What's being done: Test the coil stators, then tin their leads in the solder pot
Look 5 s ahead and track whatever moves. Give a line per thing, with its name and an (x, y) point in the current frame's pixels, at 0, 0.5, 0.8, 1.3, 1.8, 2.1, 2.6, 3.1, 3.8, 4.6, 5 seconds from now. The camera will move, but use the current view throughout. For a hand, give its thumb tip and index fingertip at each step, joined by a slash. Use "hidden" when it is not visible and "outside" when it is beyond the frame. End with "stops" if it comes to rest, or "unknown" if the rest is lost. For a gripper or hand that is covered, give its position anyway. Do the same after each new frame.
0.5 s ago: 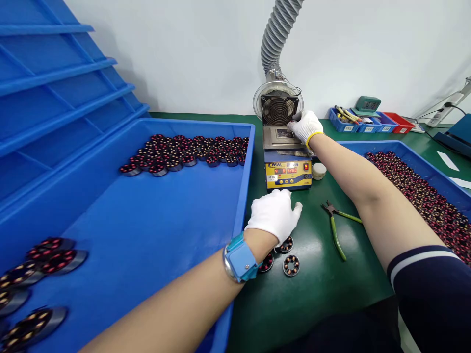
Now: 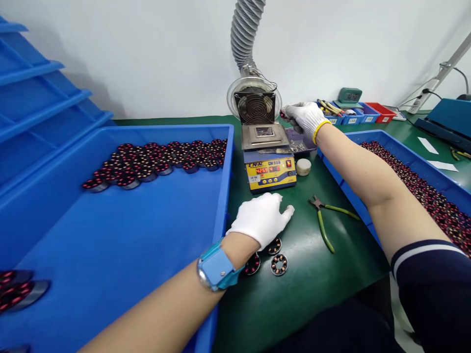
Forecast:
round copper-wound coil stator: (285, 114) (356, 147) (351, 148) hidden hidden hidden hidden hidden hidden hidden hidden
round copper-wound coil stator: hidden (279, 208) (279, 208) (276, 211) (280, 189) (287, 189) (283, 191) (283, 194) (290, 180) stops
left hand: (291, 206)/(277, 210) (287, 213)/(273, 213) (291, 212)/(275, 209) (281, 216)/(275, 211) (278, 180)/(283, 180) (274, 177)/(278, 175) (293, 194)/(282, 195) (286, 201)/(281, 198) (288, 199)/(285, 178) (290, 192)/(281, 184) (296, 195)/(279, 189)
right hand: (281, 109)/(284, 116) (354, 147)/(356, 150) (352, 150)/(353, 149) (326, 140)/(325, 136) (279, 210)/(276, 173) (286, 200)/(276, 180) (291, 204)/(273, 174) (293, 198)/(280, 178) (291, 183)/(287, 172) (290, 178)/(289, 170) (292, 178)/(288, 171)

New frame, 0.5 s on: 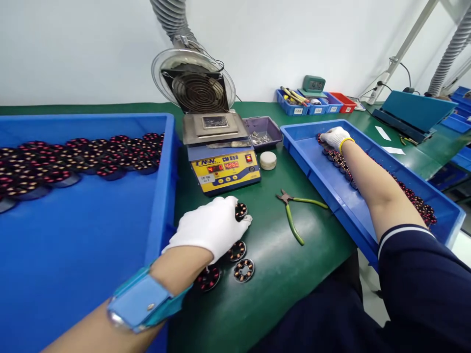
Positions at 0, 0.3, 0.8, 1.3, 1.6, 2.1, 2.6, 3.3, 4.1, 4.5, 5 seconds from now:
round copper-wound coil stator: (241, 211) (241, 211) (238, 214) (235, 190) (246, 189) (239, 192) (241, 195) (248, 178) (247, 176) (248, 175) (247, 180)
left hand: (250, 215)/(234, 218) (254, 213)/(236, 213) (244, 219)/(238, 214) (230, 180)/(237, 180) (223, 178)/(231, 175) (251, 195)/(239, 196) (245, 202)/(240, 200) (246, 201)/(242, 177) (248, 192)/(237, 184) (255, 194)/(234, 191) (238, 193)/(235, 188)
right hand: (319, 139)/(321, 141) (319, 142)/(320, 141) (289, 132)/(288, 127) (235, 214)/(228, 173) (245, 202)/(230, 180) (251, 205)/(226, 174) (254, 198)/(236, 177) (249, 181)/(244, 169) (248, 176)/(247, 167) (250, 176)/(246, 168) (243, 181)/(242, 172)

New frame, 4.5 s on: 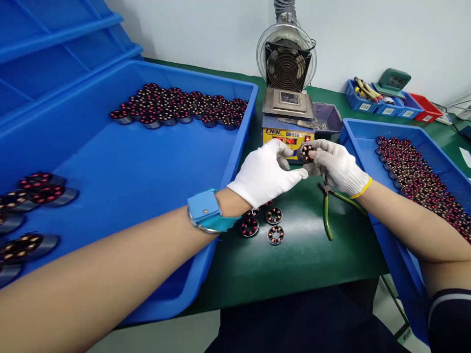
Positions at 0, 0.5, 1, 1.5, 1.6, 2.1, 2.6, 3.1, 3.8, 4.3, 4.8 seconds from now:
round copper-wound coil stator: (306, 153) (304, 156) (306, 152) (300, 156) (302, 158) (304, 148) (299, 152) (312, 120) (294, 73) (295, 70) (289, 103)
left hand: (308, 172)/(291, 162) (294, 166)/(291, 161) (284, 149)/(276, 157) unknown
right hand: (307, 154)/(305, 146) (302, 156)/(302, 148) (303, 152)/(304, 146) (299, 160)/(299, 148) (297, 162)/(296, 150) (303, 145)/(302, 139) (299, 153)/(298, 141) (312, 123)/(310, 108) (297, 94)/(292, 85) (296, 87)/(292, 76) (289, 104)/(287, 97)

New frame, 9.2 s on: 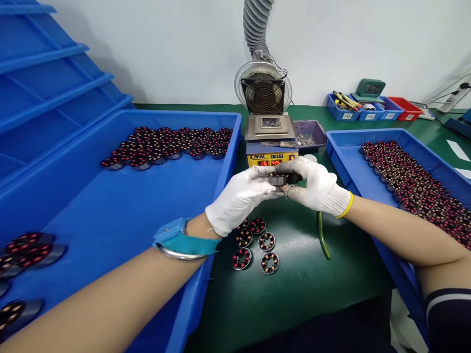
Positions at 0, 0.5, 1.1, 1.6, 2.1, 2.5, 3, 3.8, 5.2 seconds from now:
round copper-wound coil stator: (277, 179) (273, 179) (277, 179) (278, 182) (274, 185) (274, 186) (281, 182) (282, 173) (259, 155)
left hand: (280, 185)/(280, 170) (289, 184)/(277, 163) (277, 191)/(271, 148) (285, 195)/(283, 159) (281, 193)/(277, 173) (283, 192)/(276, 174) (275, 191)/(272, 190) (255, 156)/(264, 181) (266, 166)/(262, 177)
right hand: (285, 188)/(275, 170) (286, 193)/(277, 161) (276, 188)/(272, 174) (277, 186)/(280, 180) unknown

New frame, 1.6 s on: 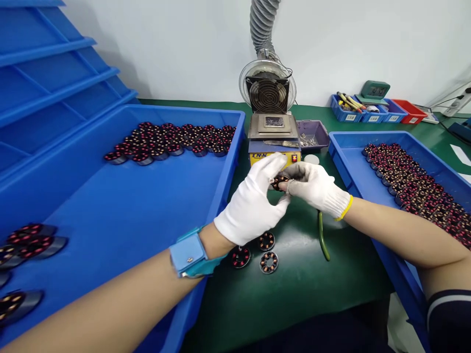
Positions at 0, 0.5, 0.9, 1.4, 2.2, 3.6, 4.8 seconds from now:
round copper-wound coil stator: (280, 181) (276, 184) (276, 186) (283, 182) (284, 173) (262, 154) (280, 96)
left hand: (287, 195)/(286, 159) (282, 192)/(279, 172) (285, 192)/(278, 174) (277, 191)/(273, 189) (258, 155)/(266, 180) (269, 164)/(264, 176) (295, 198)/(288, 204)

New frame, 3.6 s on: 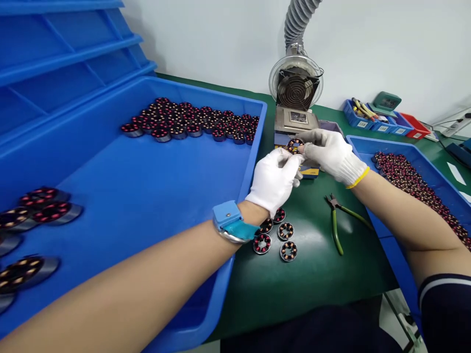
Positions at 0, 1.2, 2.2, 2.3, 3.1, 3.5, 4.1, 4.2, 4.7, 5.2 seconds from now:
round copper-wound coil stator: (296, 146) (309, 95) (299, 148) (299, 148) (302, 105) (313, 96) (311, 106) (311, 108) (314, 105) (317, 101)
left hand: (303, 157)/(298, 167) (319, 192)/(310, 197) (303, 157)/(303, 158) (302, 157)/(302, 158) (316, 181)/(313, 179) (317, 186)/(313, 185) (317, 207)/(311, 202) (316, 210)/(310, 206) (315, 212)/(307, 211) (313, 198)/(300, 197)
right hand: (298, 148)/(296, 141) (307, 102)/(308, 95) (295, 141)/(306, 152) (294, 143)/(305, 151) (300, 106)/(303, 107) (309, 104)/(310, 100) (307, 107)/(308, 109) (307, 109)/(308, 110) (308, 106)/(310, 108) (319, 104)/(318, 103)

